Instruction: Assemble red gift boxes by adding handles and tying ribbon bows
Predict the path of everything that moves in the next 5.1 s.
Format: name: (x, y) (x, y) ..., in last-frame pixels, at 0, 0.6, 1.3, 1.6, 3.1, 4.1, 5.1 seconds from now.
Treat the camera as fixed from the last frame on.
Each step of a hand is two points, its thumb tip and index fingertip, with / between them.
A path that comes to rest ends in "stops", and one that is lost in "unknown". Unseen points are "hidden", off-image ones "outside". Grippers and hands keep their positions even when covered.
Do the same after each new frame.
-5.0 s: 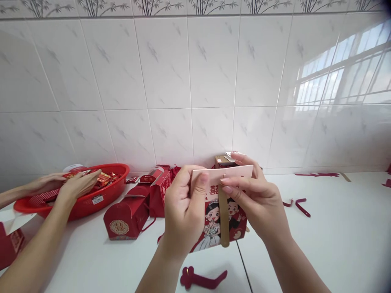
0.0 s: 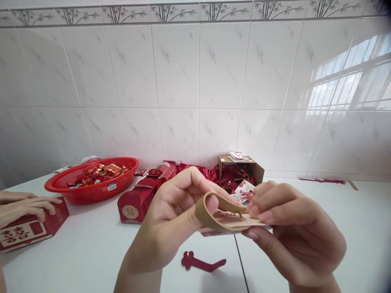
gift box with cartoon wedding couple: (231, 213) (234, 203) (228, 186) (225, 196) (299, 187) (324, 191) (324, 191)
tan handle strap: (204, 212) (216, 243) (223, 206) (225, 206) hidden hidden hidden
red floral gift box with Chinese characters: (166, 173) (166, 173) (166, 173) (166, 173) (173, 186) (237, 204) (194, 185)
left hand: (219, 198)/(218, 205) (234, 236)/(243, 232) (222, 197)/(236, 199) (224, 200)/(238, 198) (175, 167)/(163, 159) (225, 174)/(206, 146) (187, 157)/(186, 154)
right hand: (247, 226)/(261, 225) (251, 224)/(262, 232) (239, 191)/(231, 188) (242, 192)/(238, 195) (302, 162)/(313, 154) (240, 173)/(246, 160) (253, 180)/(253, 181)

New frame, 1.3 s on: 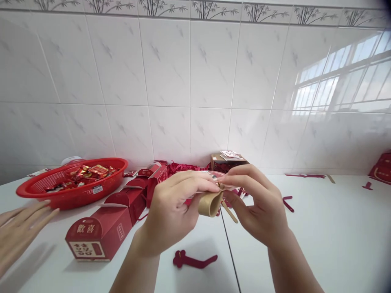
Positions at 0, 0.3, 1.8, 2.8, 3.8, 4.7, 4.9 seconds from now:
gift box with cartoon wedding couple: (217, 184) (214, 194) (284, 182) (306, 185) stops
red floral gift box with Chinese characters: (156, 179) (156, 179) (163, 187) (223, 199) (182, 181) (175, 185) (168, 187)
dark red handle strap with flower end: (194, 262) (194, 262) (194, 262) (194, 262) (194, 262) (182, 237) (189, 215)
left hand: (211, 194)/(223, 196) (213, 198)/(225, 195) (166, 167)/(153, 159) (214, 172)/(195, 145) (176, 156)/(175, 153) (173, 160)/(173, 156) (168, 159)/(168, 156)
right hand: (228, 188)/(219, 186) (230, 189)/(225, 192) (287, 159)/(297, 152) (228, 171)/(234, 158) (242, 177)/(242, 178) (183, 247)/(179, 236) (189, 217)/(185, 213)

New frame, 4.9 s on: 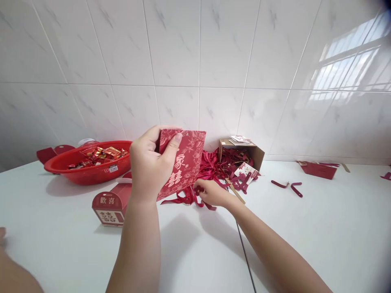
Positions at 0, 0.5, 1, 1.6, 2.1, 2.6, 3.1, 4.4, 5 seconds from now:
red floral gift box with Chinese characters: (183, 163) (187, 165) (238, 216) (245, 231) (238, 224) (238, 225) (239, 229) (221, 180) (242, 181)
dark red handle strap with flower end: (199, 192) (222, 165) hidden hidden hidden hidden hidden hidden (258, 195)
left hand: (182, 135)/(181, 132) (186, 140)/(187, 140) (222, 207)/(245, 212) (240, 223)/(261, 228) (237, 213)/(258, 217) (235, 212)/(258, 216) (238, 217)/(257, 219) (221, 155)/(226, 147) (242, 172)/(259, 164)
right hand: (199, 194)/(194, 191) (220, 156)/(217, 154) (258, 172)/(259, 174) (274, 184)/(274, 194) (267, 183)/(260, 191) (264, 182)/(264, 190) (261, 179)/(261, 187) (246, 172)/(247, 173) (255, 168)/(283, 136)

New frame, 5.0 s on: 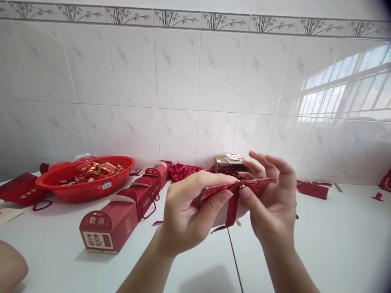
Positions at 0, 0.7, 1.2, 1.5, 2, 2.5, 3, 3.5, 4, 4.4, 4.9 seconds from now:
red floral gift box with Chinese characters: (229, 200) (231, 191) (230, 207) (240, 205) (242, 199) (241, 198) (237, 198) (241, 198) stops
dark red handle strap with flower end: (232, 210) (211, 192) (198, 232) (216, 253) (217, 244) (217, 249) (214, 251) (219, 242) (223, 231) (223, 245) (222, 231)
left hand: (228, 192)/(239, 185) (209, 196)/(198, 195) (175, 195)/(181, 195) (236, 212)/(227, 210) (233, 214)/(239, 213) (234, 218)/(238, 217) (232, 213)/(236, 215) (225, 199)/(246, 206) (217, 197)/(251, 210) (218, 231)/(251, 232) (248, 221)/(248, 226)
right hand: (241, 188)/(260, 162) (237, 191)/(255, 190) (242, 235)/(254, 231) (241, 236)/(253, 233) (242, 227)/(256, 221) (240, 226)/(255, 221) (240, 225)/(261, 234) (245, 224)/(269, 232) (248, 221)/(269, 228) (250, 222)/(273, 232) (254, 219)/(275, 223)

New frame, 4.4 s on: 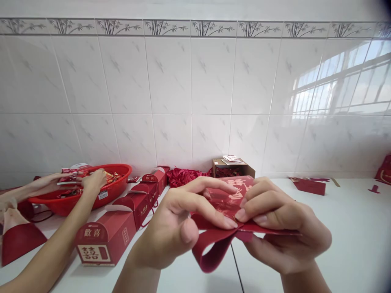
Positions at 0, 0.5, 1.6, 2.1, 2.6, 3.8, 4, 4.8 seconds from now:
red floral gift box with Chinese characters: (234, 202) (234, 200) (232, 205) (222, 192) (219, 187) (235, 194) (225, 217) (231, 241)
dark red handle strap with flower end: (211, 251) (212, 237) (211, 242) (228, 253) (242, 249) (276, 244) (256, 201) (239, 181)
left hand: (200, 239)/(239, 236) (236, 225)/(237, 230) (235, 230)/(231, 239) (226, 218)/(239, 227) (229, 221)/(243, 232) (246, 221)/(251, 216) (236, 203)/(241, 196) (238, 197)/(237, 192)
right hand: (242, 226)/(261, 235) (246, 222)/(263, 226) (247, 229)/(240, 233) (246, 222)/(244, 210) (240, 235)/(243, 225) (265, 233)/(269, 242) (249, 204)/(252, 201) (236, 187)/(239, 189)

